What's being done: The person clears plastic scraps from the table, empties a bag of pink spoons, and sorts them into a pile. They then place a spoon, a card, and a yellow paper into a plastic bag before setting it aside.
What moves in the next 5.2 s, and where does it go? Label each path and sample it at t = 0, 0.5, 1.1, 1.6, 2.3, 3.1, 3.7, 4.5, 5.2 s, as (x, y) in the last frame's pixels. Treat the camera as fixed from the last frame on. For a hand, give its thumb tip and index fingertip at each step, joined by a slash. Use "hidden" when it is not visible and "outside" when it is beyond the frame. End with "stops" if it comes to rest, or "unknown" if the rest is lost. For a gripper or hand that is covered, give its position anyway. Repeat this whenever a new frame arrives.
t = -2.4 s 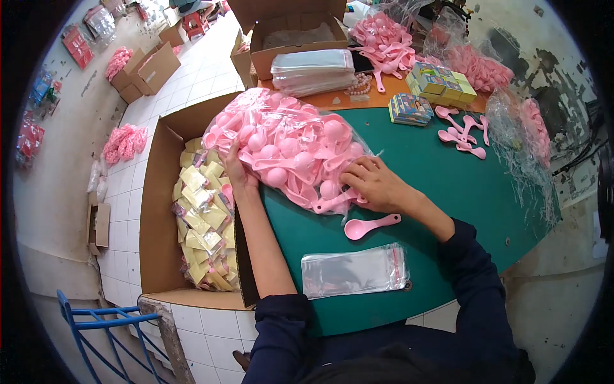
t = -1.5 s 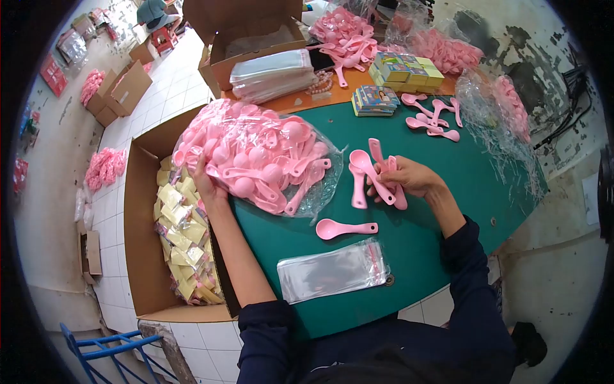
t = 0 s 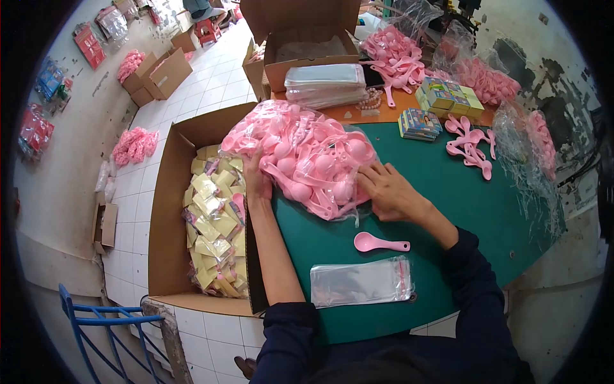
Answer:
bunch of pink spoons: hidden (371, 203) (378, 198) (426, 205) hidden hidden hidden hidden hidden
bunch of pink spoons: hidden hidden hidden (393, 212) (393, 212) (413, 224) (472, 138) hidden hidden
bunch of pink spoons: hidden hidden hidden hidden hidden hidden hidden (348, 192) (414, 206)
right hand: (374, 197)/(359, 180) (386, 224)/(372, 213) (391, 201)/(380, 190) (426, 208)/(420, 204) (417, 200)/(400, 177) (415, 236)/(412, 222) (479, 147)/(477, 132) (343, 212)/(347, 184) (428, 220)/(425, 216)

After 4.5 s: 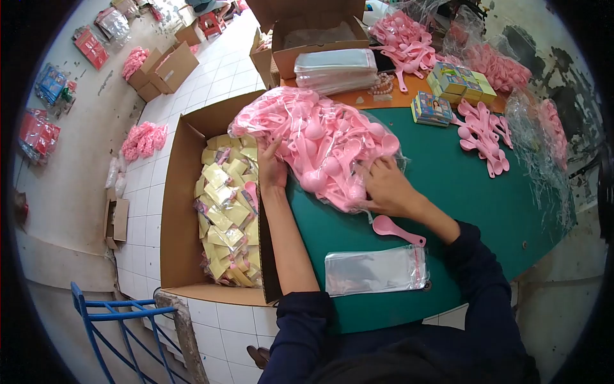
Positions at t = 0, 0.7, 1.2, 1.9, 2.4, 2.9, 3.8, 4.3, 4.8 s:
bunch of pink spoons: (363, 178) (429, 192) (479, 132) hidden hidden hidden hidden hidden hidden
bunch of pink spoons: hidden (427, 218) (427, 218) (422, 211) (431, 199) hidden hidden hidden hidden
bunch of pink spoons: hidden (367, 206) (367, 206) (367, 206) (367, 206) (367, 206) (421, 210) (400, 226) (461, 216)
right hand: (357, 198)/(362, 170) (444, 207)/(440, 202) (484, 153)/(484, 143) (419, 222)/(424, 175) (441, 211)/(439, 193) (415, 206)/(405, 190) (431, 225)/(427, 199) (411, 240)/(415, 228) (467, 224)/(468, 209)

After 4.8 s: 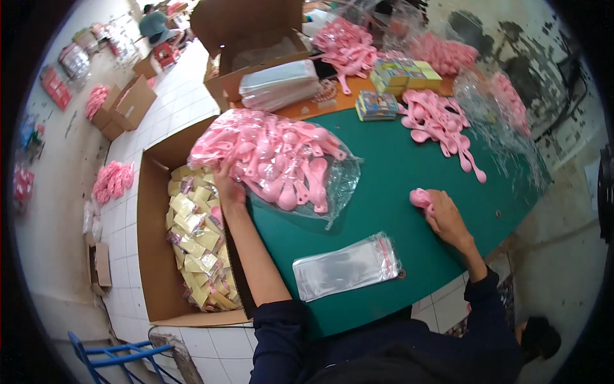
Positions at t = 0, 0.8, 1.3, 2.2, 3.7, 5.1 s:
clear bag of pink spoons: (274, 161) (261, 156) (269, 159) stops
bunch of pink spoons: hidden (304, 165) (366, 176) hidden hidden hidden
right hand: (429, 207)/(427, 191) (311, 180)/(295, 174) (367, 193)/(363, 188) (365, 201)/(342, 189) (395, 145)/(390, 137) (398, 191)/(386, 186)

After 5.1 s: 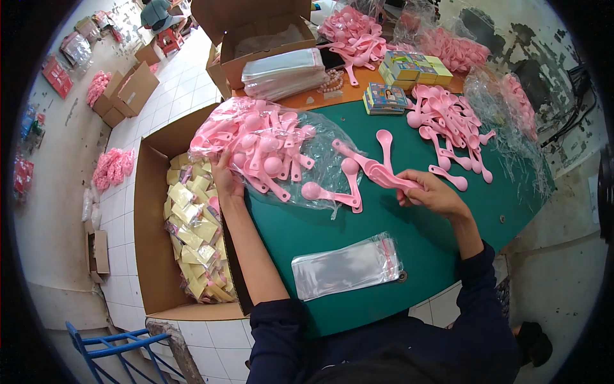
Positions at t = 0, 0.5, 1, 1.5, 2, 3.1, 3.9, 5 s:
bunch of pink spoons: (376, 171) (353, 157) (441, 102) hidden hidden hidden hidden hidden
pink plastic spoon: (386, 149) (386, 149) (386, 149) (343, 180) hidden hidden hidden hidden
bunch of pink spoons: (338, 192) (338, 192) (338, 192) (338, 192) (313, 164) (370, 181) hidden hidden
bunch of pink spoons: hidden hidden hidden hidden hidden hidden (332, 160) (376, 184)
right hand: (404, 191)/(393, 185) (361, 169)/(368, 151) (444, 110)/(455, 97) (359, 189)/(346, 179) (314, 163)/(312, 144) (388, 185)/(386, 176) (355, 180)/(338, 169) (372, 163)/(367, 161)

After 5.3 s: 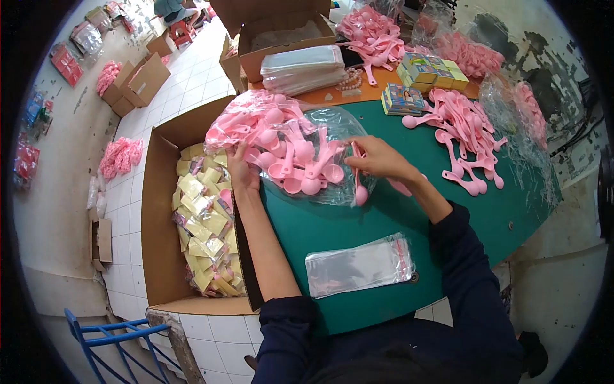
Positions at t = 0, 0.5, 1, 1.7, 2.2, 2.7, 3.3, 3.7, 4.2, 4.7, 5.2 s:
bunch of pink spoons: (369, 175) (387, 182) (415, 174) hidden hidden hidden hidden hidden hidden hidden hidden
bunch of pink spoons: hidden hidden hidden (317, 169) (346, 185) (423, 170) (491, 122) hidden hidden hidden hidden
pink plastic spoon: hidden hidden hidden hidden hidden hidden (418, 160) (418, 160) (358, 177) hidden hidden
bunch of pink spoons: hidden hidden hidden hidden hidden (357, 180) (357, 180) (357, 180) (347, 178) (355, 185) (454, 100)
left hand: (245, 140)/(236, 128) (246, 140)/(235, 129) (244, 141)/(235, 130) (246, 139)/(236, 128) (244, 140)/(233, 127) (244, 141)/(236, 133) (243, 141)/(235, 130) (244, 141)/(236, 130) (245, 141)/(234, 129) (244, 140)/(234, 127) (222, 130)/(232, 124)
right hand: (348, 163)/(341, 148) (364, 162)/(365, 157) (415, 173)/(419, 164) (331, 184)/(316, 164) (365, 192)/(353, 183) (433, 189)/(426, 181) (491, 120)/(484, 117) (449, 134)/(456, 111) (370, 187)/(354, 167) (374, 193)/(365, 178) (461, 103)/(468, 94)

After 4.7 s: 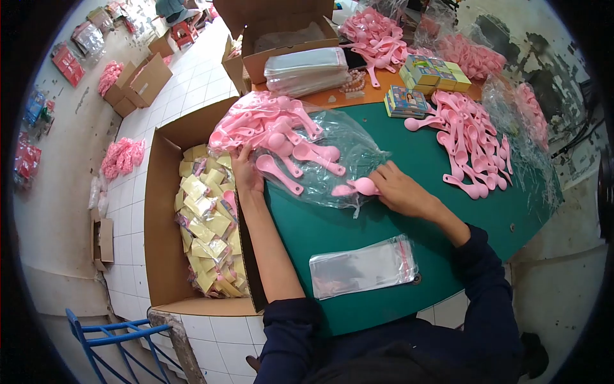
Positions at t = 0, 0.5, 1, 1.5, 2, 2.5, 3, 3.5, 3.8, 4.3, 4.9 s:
bunch of pink spoons: (359, 187) (457, 103) hidden hidden hidden hidden hidden hidden hidden hidden hidden
bunch of pink spoons: hidden hidden hidden (378, 180) (375, 185) (427, 209) (441, 192) (450, 113) hidden hidden hidden
bunch of pink spoons: hidden hidden hidden hidden (333, 193) (333, 193) (333, 193) (333, 193) (333, 193) (322, 191) (358, 200)
left hand: (248, 142)/(238, 129) (226, 132)/(236, 126) (225, 121)/(236, 103) (225, 119)/(222, 120) (252, 140)/(219, 148) (251, 142)/(225, 146) (250, 142)/(231, 141) stops
right hand: (378, 195)/(369, 181) (463, 106)/(470, 96) (360, 175)/(355, 145) (360, 185)/(359, 147) (359, 188)/(353, 165) (418, 203)/(406, 194) (426, 197)/(420, 186) (453, 134)/(448, 124) (419, 143)/(417, 128) (340, 196)/(329, 176) (376, 211)/(369, 192)

